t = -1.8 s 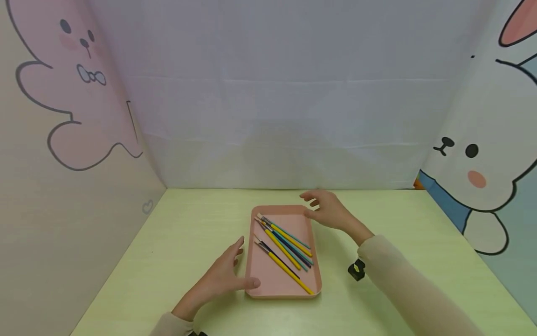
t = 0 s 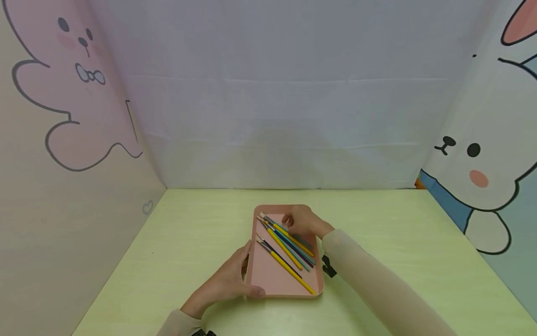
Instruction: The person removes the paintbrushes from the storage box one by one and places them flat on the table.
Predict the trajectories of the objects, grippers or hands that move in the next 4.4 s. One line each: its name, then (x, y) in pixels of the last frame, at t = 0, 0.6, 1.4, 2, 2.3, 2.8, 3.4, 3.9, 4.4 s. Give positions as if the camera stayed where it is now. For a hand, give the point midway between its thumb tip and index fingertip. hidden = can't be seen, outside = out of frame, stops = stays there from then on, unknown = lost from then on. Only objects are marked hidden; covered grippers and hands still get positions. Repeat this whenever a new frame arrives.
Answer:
thin teal paintbrush: (289, 232) (289, 232) (289, 228) (302, 209) (320, 211) (340, 224) (341, 233) (340, 237) (340, 238)
right hand: (284, 227) (284, 229) (284, 226) (301, 210) (317, 208) (337, 219) (340, 229) (339, 233) (338, 234)

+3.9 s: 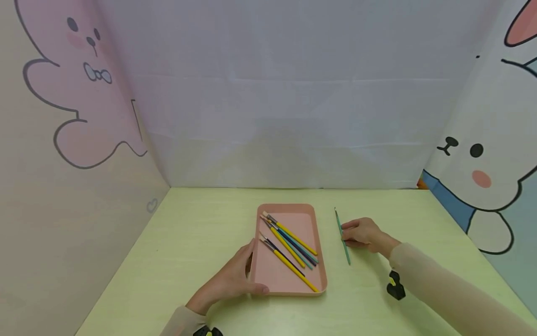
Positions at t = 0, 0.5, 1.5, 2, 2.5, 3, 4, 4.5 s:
thin teal paintbrush: (342, 236) (343, 237) (328, 237) stops
right hand: (341, 232) (341, 233) (341, 232) (338, 229) (329, 215) (306, 209) (282, 221) (283, 225)

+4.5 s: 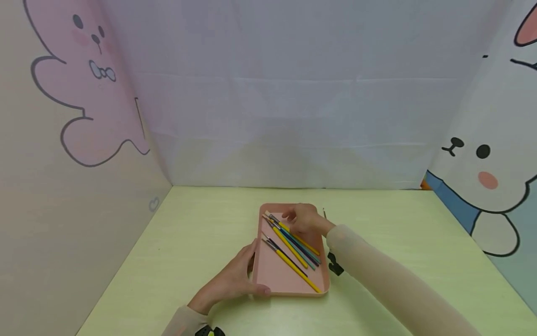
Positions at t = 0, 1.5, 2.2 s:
yellow flat paintbrush: (293, 234) (301, 224) (321, 210)
right hand: (286, 225) (292, 215) (317, 203)

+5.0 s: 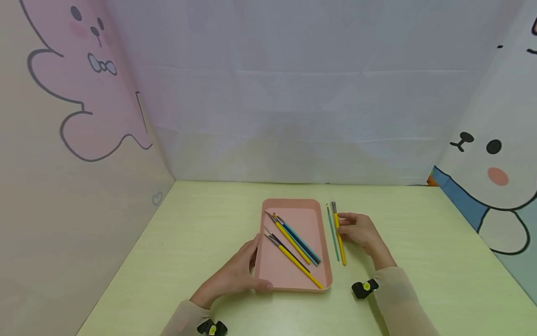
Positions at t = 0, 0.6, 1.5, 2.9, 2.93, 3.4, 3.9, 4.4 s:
right hand: (336, 223) (335, 225) (335, 225) (334, 220) (334, 219) (332, 214) (326, 209) (314, 211)

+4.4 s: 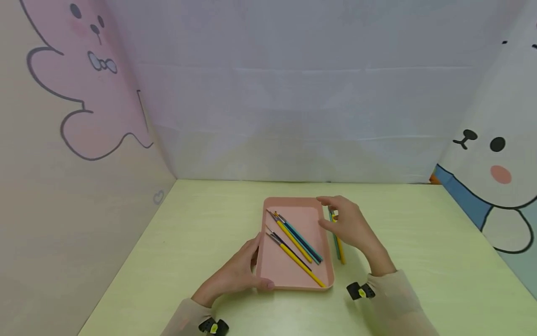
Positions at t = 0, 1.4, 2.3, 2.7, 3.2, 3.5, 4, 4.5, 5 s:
thicker teal paintbrush: (300, 237) (300, 237) (301, 236) (302, 234) (300, 227) (303, 218) (324, 212) (341, 219) (346, 223)
right hand: (316, 210) (292, 222) (294, 228) (294, 228) (293, 220) (297, 210) (320, 205) (338, 211) (344, 215)

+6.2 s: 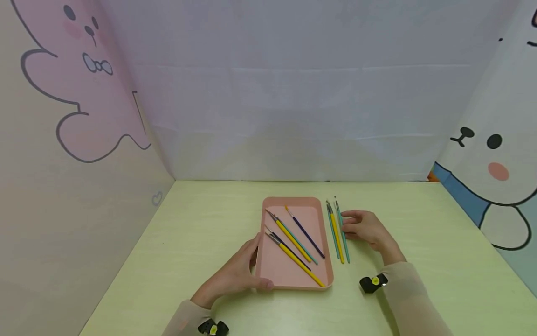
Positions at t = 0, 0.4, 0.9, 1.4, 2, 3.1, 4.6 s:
right hand: (339, 222) (339, 223) (339, 225) (338, 225) (338, 223) (328, 211) (294, 214)

